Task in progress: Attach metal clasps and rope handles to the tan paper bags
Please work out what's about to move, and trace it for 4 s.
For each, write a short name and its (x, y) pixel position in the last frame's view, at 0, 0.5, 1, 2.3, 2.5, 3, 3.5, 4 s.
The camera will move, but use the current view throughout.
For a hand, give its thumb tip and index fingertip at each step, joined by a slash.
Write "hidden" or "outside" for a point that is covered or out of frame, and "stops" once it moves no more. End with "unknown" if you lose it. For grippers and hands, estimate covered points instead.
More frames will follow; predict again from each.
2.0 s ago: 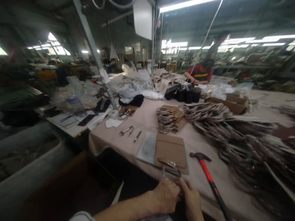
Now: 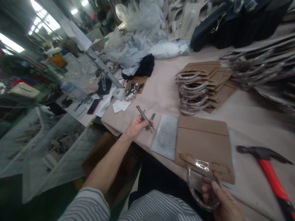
metal punch with crossbar: (144, 117) (174, 140) (178, 143) (173, 142) (173, 144) (177, 142) (178, 143) (183, 143)
left hand: (149, 121)/(148, 120) (180, 148)/(180, 144) (182, 152)/(184, 147) (182, 150)/(182, 146) (181, 151)/(181, 146) (184, 151)/(183, 146) (185, 152)/(184, 147) (187, 153)/(188, 150)

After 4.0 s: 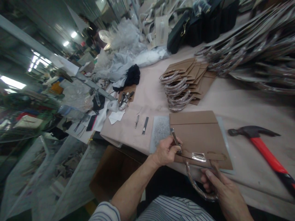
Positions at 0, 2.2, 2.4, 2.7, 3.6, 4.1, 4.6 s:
red and black claw hammer: (267, 155) (271, 156) (271, 155) (271, 153) (271, 148) (276, 161) (276, 161)
metal punch with crossbar: (175, 138) (182, 148) (183, 147) (183, 147) (180, 150) (177, 150) (197, 142)
left hand: (180, 147)/(181, 143) (181, 154)/(183, 152) (181, 154)/(184, 151) (181, 154)/(184, 151) (182, 156)/(184, 153) (179, 154)/(182, 152) (206, 149)/(206, 146)
right hand: (205, 170)/(202, 172) (260, 163)/(265, 175) unknown

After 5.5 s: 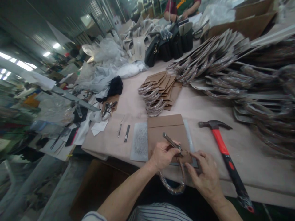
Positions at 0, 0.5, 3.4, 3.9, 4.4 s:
red and black claw hammer: (224, 149) (224, 149) hidden (224, 155) (208, 151)
metal punch with crossbar: (172, 142) (170, 142) (185, 151) (186, 147) (165, 133)
left hand: (179, 150)/(180, 146) (179, 149)/(179, 145) (184, 154)/(185, 154) (185, 154)/(186, 154) (163, 131)/(167, 134)

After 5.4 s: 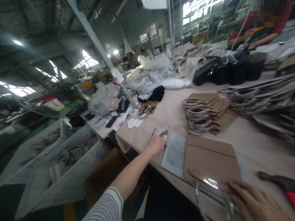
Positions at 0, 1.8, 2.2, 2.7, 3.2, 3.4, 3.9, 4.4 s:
flat steel chisel punch: (161, 134) (161, 134) (158, 135) (192, 160) (200, 168) (201, 168) (204, 169) (206, 170)
left hand: (164, 141)/(161, 141) (159, 139)/(158, 138) (159, 139)/(157, 138) (194, 164)/(193, 158) (202, 177)/(200, 171) (203, 176)/(201, 172) (203, 175)/(204, 173) (204, 176)/(203, 174)

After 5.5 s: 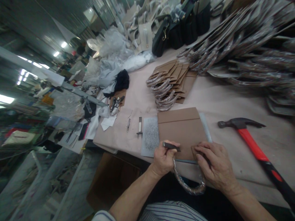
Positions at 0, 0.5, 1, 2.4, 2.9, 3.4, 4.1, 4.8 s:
red and black claw hammer: (256, 148) (256, 148) (256, 148) hidden hidden (251, 151) (250, 148) (250, 148)
flat steel chisel punch: (171, 146) (173, 146) (173, 146) (179, 145) (180, 146) (177, 147) (180, 159) (177, 145)
left hand: (175, 148)/(177, 146) (176, 148)/(179, 146) (176, 149)/(179, 146) (181, 151)/(182, 148) (181, 151)/(182, 149) (181, 152)/(183, 148) (180, 155)/(182, 153) (180, 148)/(183, 148)

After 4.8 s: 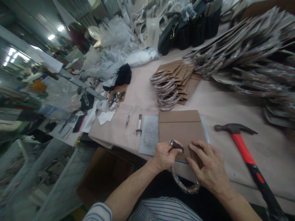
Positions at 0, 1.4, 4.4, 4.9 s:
flat steel chisel punch: (177, 145) (181, 138) (134, 117) (134, 120)
left hand: (180, 148)/(182, 148) (183, 143)/(184, 143) (140, 119)/(142, 120) (133, 126)/(133, 126)
right hand: (189, 155)/(190, 146) (239, 161)/(246, 159) (189, 156)/(188, 146) unknown

